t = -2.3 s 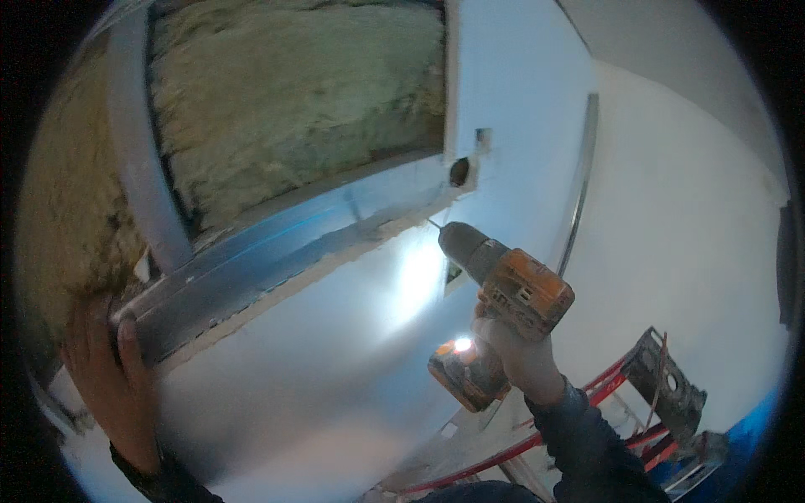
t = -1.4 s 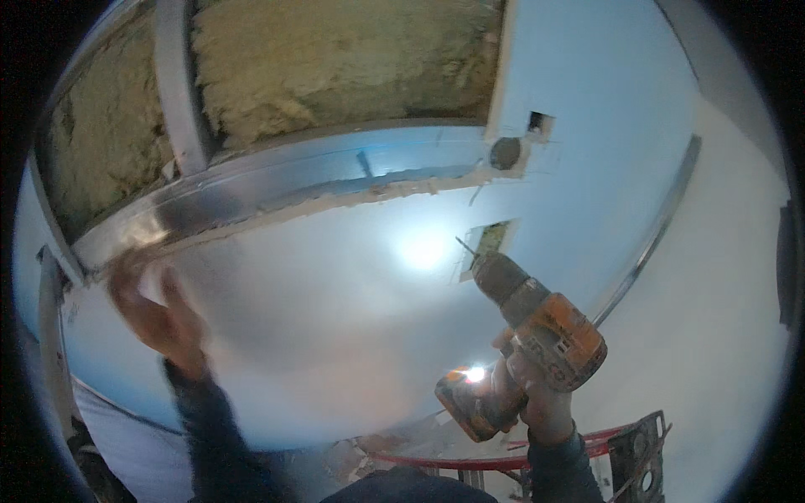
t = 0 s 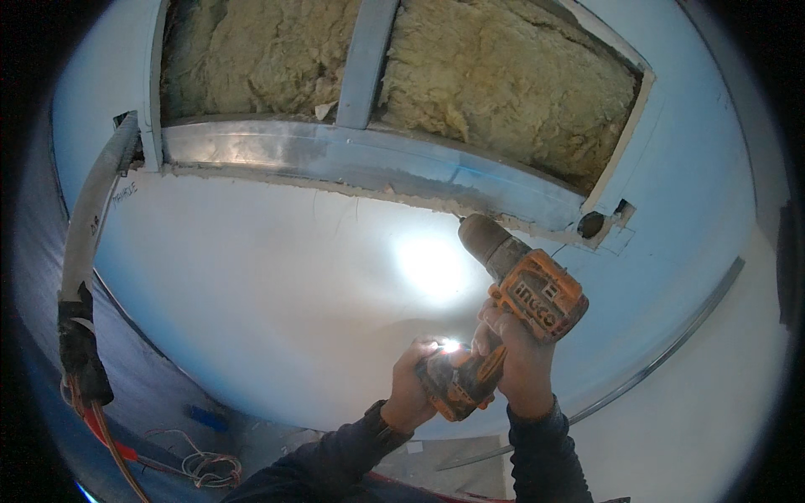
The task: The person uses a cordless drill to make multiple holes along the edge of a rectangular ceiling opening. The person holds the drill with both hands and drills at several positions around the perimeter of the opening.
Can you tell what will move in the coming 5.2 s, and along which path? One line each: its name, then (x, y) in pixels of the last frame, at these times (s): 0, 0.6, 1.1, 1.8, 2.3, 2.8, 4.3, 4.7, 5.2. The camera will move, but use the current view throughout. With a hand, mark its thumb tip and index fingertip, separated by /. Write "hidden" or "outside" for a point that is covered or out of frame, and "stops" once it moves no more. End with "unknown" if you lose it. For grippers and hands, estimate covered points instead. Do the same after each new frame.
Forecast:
orange and black cordless drill: (512, 312) (518, 313) (532, 313) (503, 307) (516, 310) (520, 313) (523, 313) (513, 309) (523, 308)
left hand: (429, 348)/(445, 345) (440, 349)/(452, 345) (465, 353)/(472, 349) (420, 342)/(439, 339) (439, 344)/(455, 339) (438, 345)/(459, 341) (439, 345)/(457, 344) (434, 345)/(451, 342) (445, 349)/(458, 345)
right hand: (494, 315)/(496, 293) (497, 314)/(502, 290) (511, 312)/(517, 289) (479, 306)/(478, 286) (498, 309)/(499, 289) (500, 314)/(500, 292) (502, 311)/(504, 289) (493, 308)/(494, 288) (503, 310)/(504, 287)

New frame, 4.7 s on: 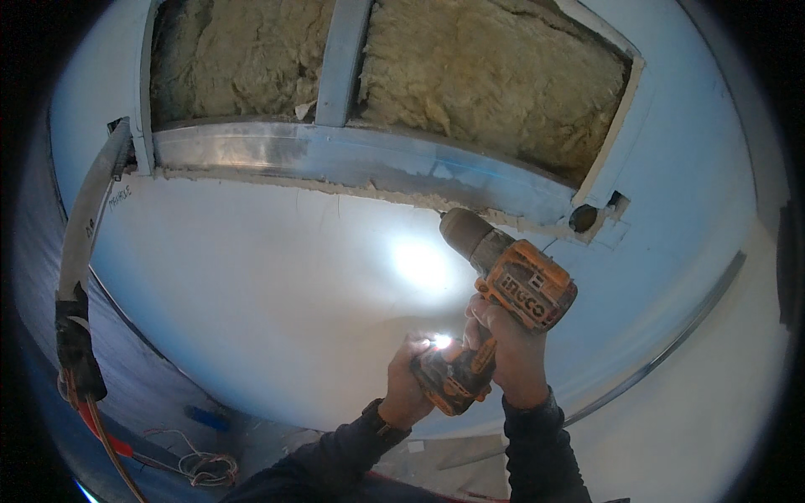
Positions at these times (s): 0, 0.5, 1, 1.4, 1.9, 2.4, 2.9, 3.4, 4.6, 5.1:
orange and black cordless drill: (503, 307) (513, 305) (512, 307) (522, 309) (525, 309) (529, 305) (545, 313) (551, 318) (558, 317) (558, 315)
left hand: (424, 344)/(441, 341) (435, 348)/(448, 344) (433, 347)/(450, 343) (448, 350)/(459, 346) (447, 347)/(463, 344) (458, 349)/(471, 344) (468, 351)/(482, 348) (476, 354)/(490, 352) (484, 352)/(496, 349) (484, 351)/(497, 347)
right hand: (480, 306)/(481, 285) (491, 308)/(492, 284) (492, 309)/(490, 289) (501, 309)/(501, 288) (507, 310)/(506, 290) (514, 305)/(511, 285) (532, 311)/(531, 292) (538, 318)/(538, 301) (547, 315)/(546, 296) (548, 313)/(546, 297)

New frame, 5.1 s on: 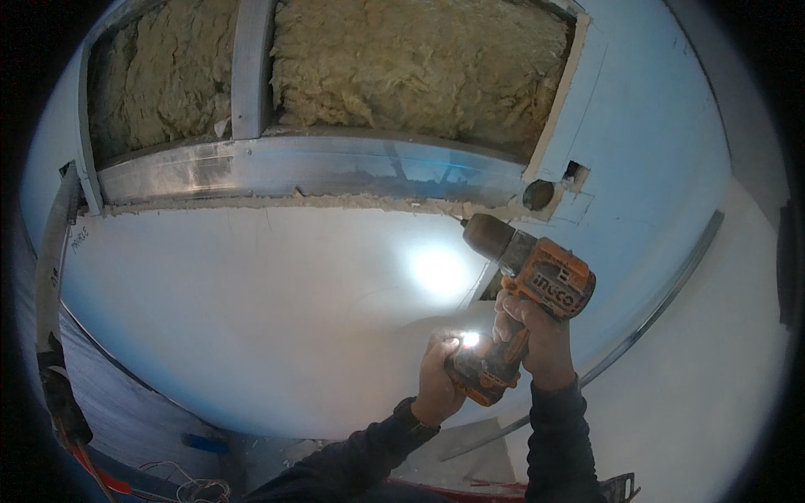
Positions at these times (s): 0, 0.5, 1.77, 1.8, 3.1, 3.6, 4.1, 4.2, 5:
orange and black cordless drill: (526, 301) (527, 300) (486, 460) (485, 462) (467, 478) (463, 474) (462, 478) (461, 478) (484, 465)
left hand: (454, 345)/(466, 339) (453, 340)/(481, 338) (464, 266)/(480, 210) (452, 262)/(465, 206) (494, 219)/(499, 201) (443, 226)/(437, 208) (453, 210)/(446, 200) (452, 216)/(443, 204) (472, 218)/(466, 200)
right hand: (512, 302)/(508, 284) (510, 302)/(506, 286) (476, 464)/(479, 443) (473, 465)/(476, 445) (450, 477)/(460, 457) (452, 472)/(457, 453) (450, 477)/(454, 456) (451, 475)/(456, 454) (466, 454)/(468, 435)

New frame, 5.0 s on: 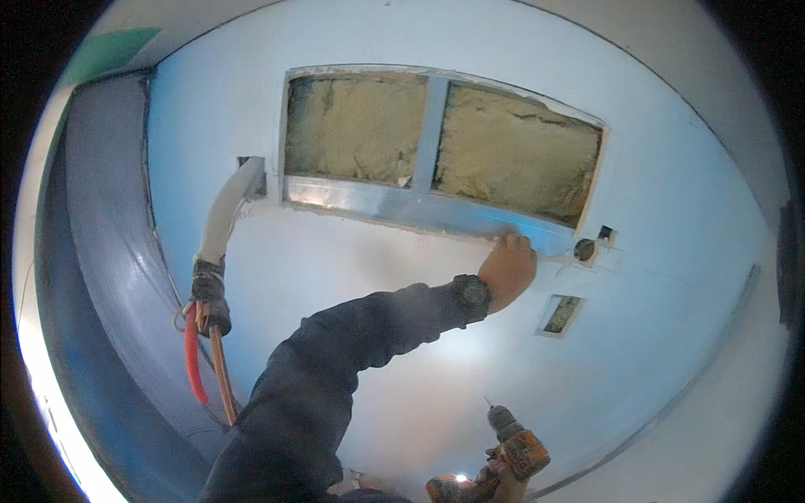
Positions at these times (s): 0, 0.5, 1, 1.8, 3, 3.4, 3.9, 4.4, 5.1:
orange and black cordless drill: (506, 465) (502, 464) (605, 304) (609, 168) (635, 184) stops
left hand: (521, 265)/(518, 252) (484, 272)/(488, 235) (469, 273)/(453, 242) (562, 204)/(595, 210) (584, 213)/(615, 221) stops
right hand: (493, 449)/(498, 438) (489, 443)/(494, 433) (597, 297)/(596, 284) (594, 130)/(592, 131) (621, 147)/(621, 147) (618, 150)/(621, 142) stops

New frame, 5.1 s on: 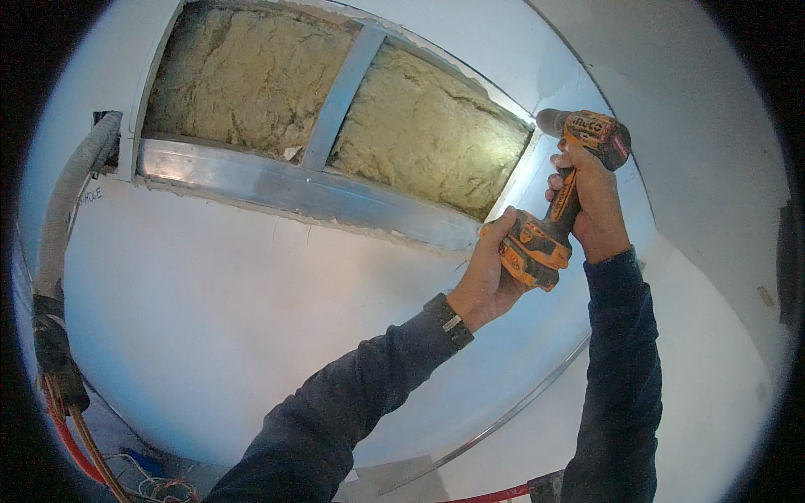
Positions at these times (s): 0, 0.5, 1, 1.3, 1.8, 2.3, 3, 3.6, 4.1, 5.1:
orange and black cordless drill: (569, 189) (566, 186) (565, 185) (566, 186) (566, 185) (562, 178) (562, 178) (561, 176) (560, 174) (557, 166)
left hand: (508, 209)/(537, 220) (503, 209)/(535, 219) (503, 208)/(534, 219) (502, 208)/(533, 220) (502, 207)/(536, 220) (496, 204)/(531, 215) (494, 203)/(530, 214) (490, 203)/(527, 214) (489, 201)/(527, 213) (481, 198)/(524, 207)
right hand: (559, 153)/(559, 144) (556, 150)/(559, 145) (557, 149)/(560, 145) (558, 149)/(557, 137) (557, 149)/(557, 136) (550, 142)/(551, 129) (552, 137)/(550, 128) (549, 136)/(552, 128) (548, 135)/(550, 127) (543, 117)/(539, 114)

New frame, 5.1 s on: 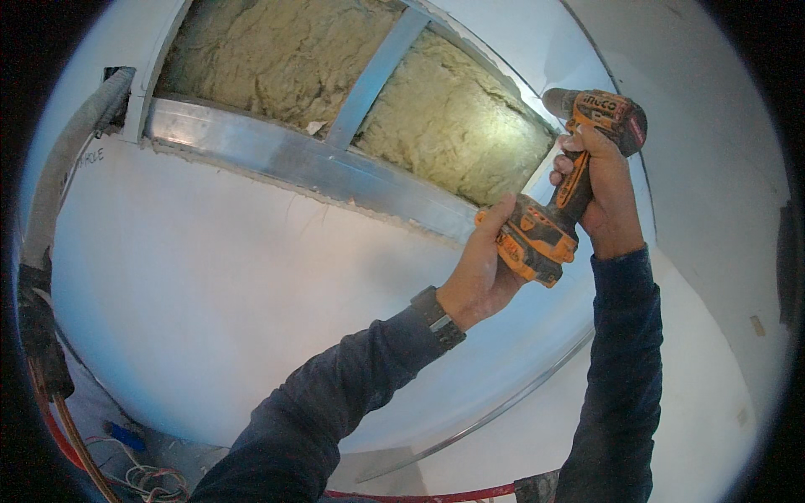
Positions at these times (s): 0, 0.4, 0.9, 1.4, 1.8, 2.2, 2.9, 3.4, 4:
orange and black cordless drill: (576, 176) (576, 175) (576, 172) (573, 169) (549, 144) (547, 333) (379, 437) (363, 443) (356, 451)
left hand: (504, 193)/(540, 207) (505, 194)/(540, 207) (502, 192)/(539, 204) (500, 189)/(539, 202) (473, 198)/(502, 213) (388, 181)/(377, 147) (511, 129)/(518, 93) (514, 88)/(550, 75) (508, 89)/(539, 73)
right hand: (572, 131)/(566, 123) (569, 134)/(567, 123) (570, 129)/(565, 121) (567, 125)/(563, 117) (541, 95)/(528, 99) (541, 320)/(542, 301) (367, 417)/(364, 410) (349, 426)/(346, 420) (340, 427)/(338, 421)

